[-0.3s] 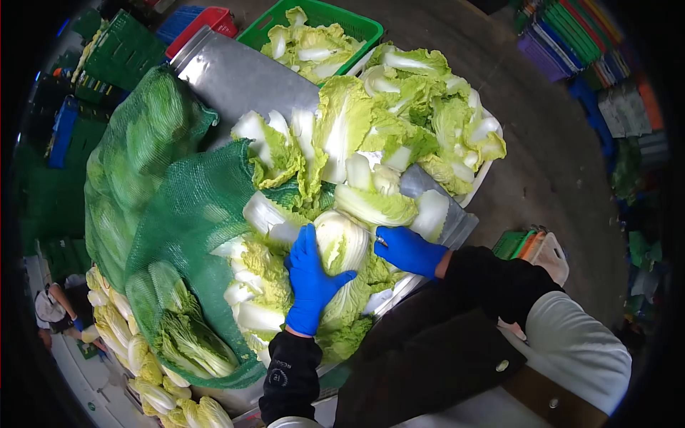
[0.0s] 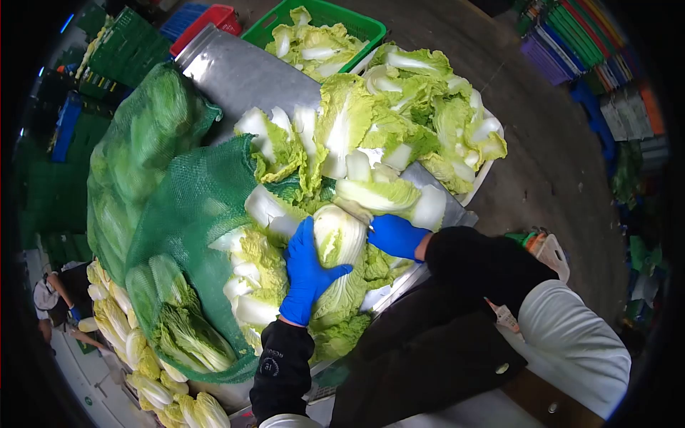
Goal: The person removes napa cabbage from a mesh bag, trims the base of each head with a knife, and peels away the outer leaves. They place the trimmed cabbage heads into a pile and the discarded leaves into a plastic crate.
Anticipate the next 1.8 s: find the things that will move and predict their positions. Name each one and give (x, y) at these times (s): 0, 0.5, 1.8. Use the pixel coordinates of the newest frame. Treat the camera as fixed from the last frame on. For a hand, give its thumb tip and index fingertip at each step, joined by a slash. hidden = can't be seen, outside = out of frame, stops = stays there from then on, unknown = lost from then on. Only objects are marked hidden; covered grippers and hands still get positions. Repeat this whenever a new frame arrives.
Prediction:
pale napa cabbage head: (338, 257) (332, 266) (332, 293)
small trimming knife: (360, 214) hidden (334, 241)
left hand: (350, 268)/(307, 222) (360, 294)/(290, 252) (331, 303)/(318, 299)
right hand: (368, 239)/(374, 234) (380, 262)/(361, 223) (344, 277)/(340, 251)

